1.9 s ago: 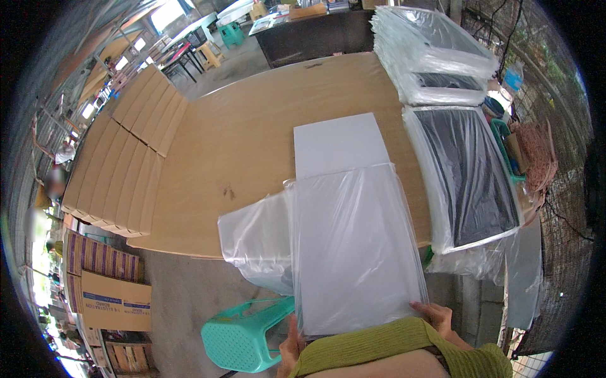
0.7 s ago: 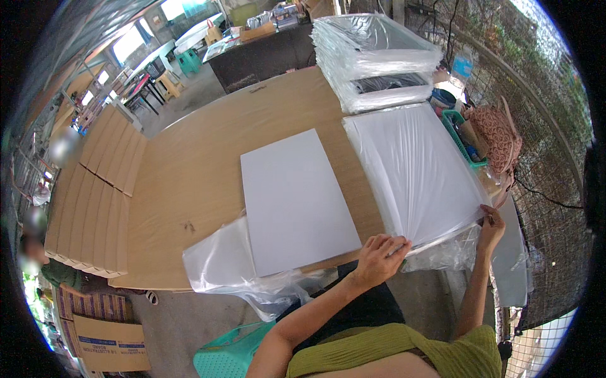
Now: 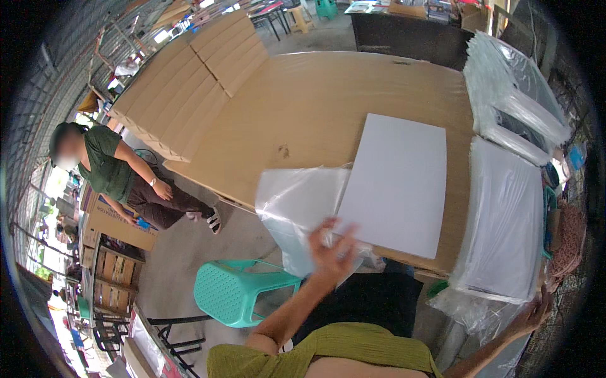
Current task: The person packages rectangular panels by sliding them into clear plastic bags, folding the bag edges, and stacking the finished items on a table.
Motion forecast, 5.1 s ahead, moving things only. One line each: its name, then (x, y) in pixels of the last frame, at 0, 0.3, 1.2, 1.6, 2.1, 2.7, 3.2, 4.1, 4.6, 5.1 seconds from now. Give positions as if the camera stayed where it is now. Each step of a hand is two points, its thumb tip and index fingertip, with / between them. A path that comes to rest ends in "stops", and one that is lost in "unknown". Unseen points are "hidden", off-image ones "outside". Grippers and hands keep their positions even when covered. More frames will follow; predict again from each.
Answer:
clear plastic bag: hidden (307, 219) (302, 222) (301, 221) (312, 252) (338, 277) (334, 267) (368, 251) (368, 231) (392, 219)
left hand: (354, 244)/(354, 226) (263, 190)/(260, 183) (279, 181)/(262, 157) (294, 180)/(280, 161) (291, 252)/(307, 260) (257, 258)/(281, 251) (238, 239)/(276, 233) (275, 227)/(295, 225) (314, 231)/(321, 236) (355, 214)/(345, 199)
right hand: (539, 300)/(546, 286) (506, 240)/(507, 228) (291, 181)/(289, 172) (308, 167)/(308, 165) (326, 239)/(322, 237) (416, 272)/(397, 266) (424, 217)/(426, 205) (459, 238)/(463, 224) (456, 254)/(455, 245) (451, 236)/(454, 227)

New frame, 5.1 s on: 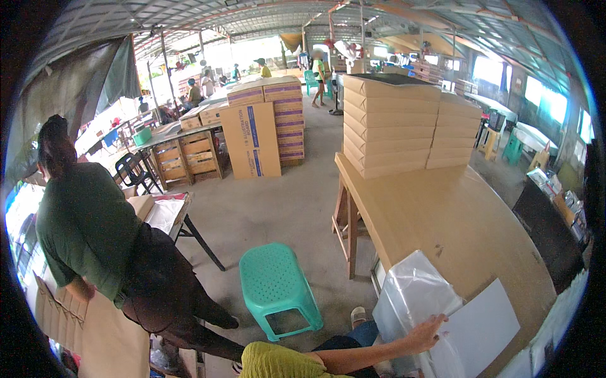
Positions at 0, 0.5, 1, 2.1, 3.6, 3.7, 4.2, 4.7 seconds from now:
black-and-white rectangular panel: (478, 331) (478, 331) (478, 331) (504, 321) (458, 364) (457, 366) (461, 367) hidden
clear plastic bag: (445, 357) (444, 363) (444, 362) (529, 316) (462, 362) (456, 364) (454, 366) hidden
left hand: (438, 334)/(443, 319) (428, 332)/(433, 315) (430, 337)/(437, 323) (508, 276)/(518, 229) (376, 343)/(405, 334) (368, 343)/(400, 334) (358, 362)/(375, 359) outside

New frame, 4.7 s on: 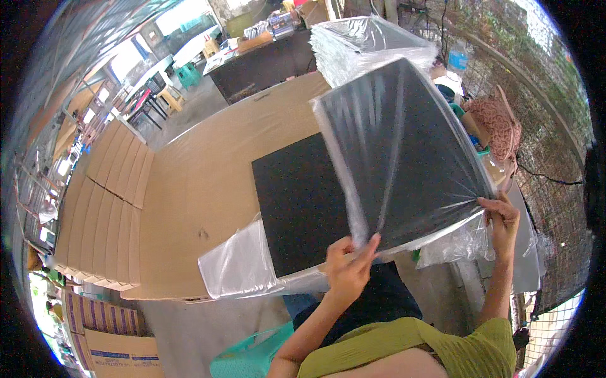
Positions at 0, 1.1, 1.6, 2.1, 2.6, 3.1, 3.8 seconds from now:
black-and-white rectangular panel: (402, 156) (424, 167) (419, 166) stops
clear plastic bag: (401, 156) (422, 168) stops
clear plastic bag: hidden hidden (232, 283) (254, 268) (243, 277) (247, 281) (240, 286)
left hand: (370, 257)/(377, 238) (426, 231)/(402, 208) (285, 254)/(266, 242) (217, 266)/(211, 258) (211, 264)/(207, 263) (205, 251)/(194, 244) (210, 260)/(188, 246)
right hand: (489, 209)/(481, 204) (491, 190)/(490, 186) (506, 178)/(510, 170) unknown

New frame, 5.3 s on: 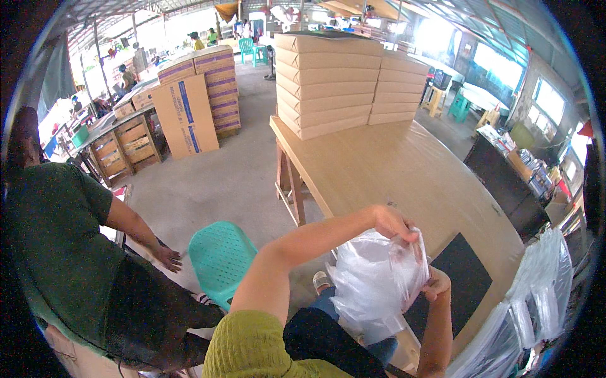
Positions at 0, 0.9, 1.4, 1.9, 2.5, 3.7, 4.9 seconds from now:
black-and-white rectangular panel: (460, 282) (460, 282) (460, 282) (460, 282) (449, 309) (493, 262) (421, 342)
clear plastic bag: (379, 279) (398, 313) (407, 350) (409, 332) (418, 342) (496, 263) (420, 340)
left hand: (418, 237)/(419, 247) (368, 234)/(386, 258) (372, 317)/(370, 318) (391, 302)/(400, 285) (407, 305)/(422, 280) (445, 251)/(444, 248) (308, 341)/(326, 332)
right hand: (428, 289)/(413, 270) (421, 352)/(415, 349) outside/(438, 377) (438, 360)/(444, 354) (448, 373)/(449, 373) (503, 323)/(496, 318) outside

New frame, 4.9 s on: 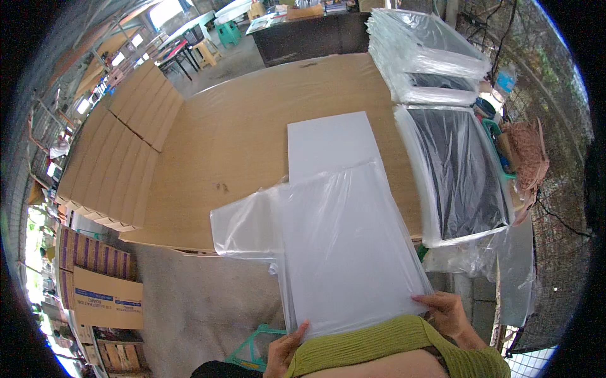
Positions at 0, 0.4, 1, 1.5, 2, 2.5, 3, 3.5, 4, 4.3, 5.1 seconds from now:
black-and-white rectangular panel: (348, 250) (427, 173) (458, 165) (454, 169) stops
clear plastic bag: (347, 249) (425, 173) (456, 165) stops
clear plastic bag: (274, 268) (274, 268) (274, 268) (274, 268) (274, 268) (274, 268) (281, 309) (268, 315) (250, 269) (300, 267) (340, 248)
left hand: (297, 337)/(295, 319) (378, 268)/(382, 254) (440, 237)/(444, 224) (381, 305)/(388, 294) (284, 301)/(286, 298) (305, 299)/(298, 296) (290, 319)/(292, 327) (253, 314)/(253, 316) (246, 291)/(240, 275) (277, 276)/(234, 253) (309, 211)/(306, 211)
right hand: (429, 311)/(417, 298) (499, 243)/(492, 234) (511, 223)/(507, 213) (459, 210)/(458, 196) (217, 263)/(189, 246) (218, 244)/(190, 233) unknown

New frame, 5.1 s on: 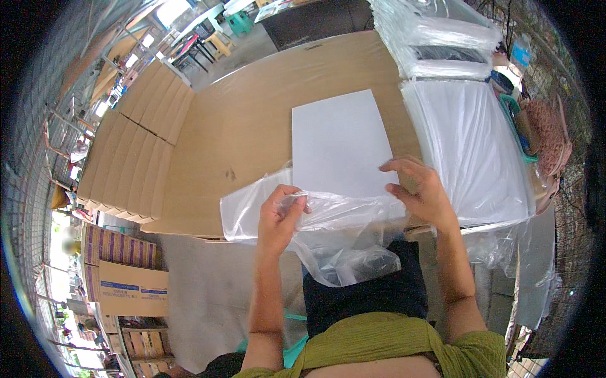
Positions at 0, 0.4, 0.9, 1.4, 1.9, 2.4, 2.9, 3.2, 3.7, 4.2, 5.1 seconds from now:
black-and-white rectangular panel: (341, 149) (341, 149) (341, 149) (341, 149) (341, 149) (341, 149) (341, 149) (341, 149) (341, 149) (341, 149) (318, 180)
clear plastic bag: (346, 234) (334, 228) (335, 238) (331, 248) (366, 260) (374, 268) (337, 270) (334, 254) (347, 244) (355, 222) (332, 225)
left hand: (303, 198)/(301, 197) (306, 213)/(297, 204) (300, 198)/(288, 194) (308, 205)/(294, 199) (306, 238)/(317, 241) (294, 276)/(313, 275) (275, 239)/(293, 237) (259, 241)/(274, 249) (261, 227)/(279, 239) (300, 229)/(291, 210) (225, 221)/(244, 178)
right hand: (392, 185)/(387, 169) (326, 190)/(328, 189) (336, 196)/(332, 194) (335, 188)/(337, 185) (429, 248)/(412, 238) (388, 268)/(374, 269) (413, 283)/(389, 282) (412, 238)/(395, 244) (435, 233)/(414, 224) (414, 200)/(413, 186) (429, 200)/(421, 182)

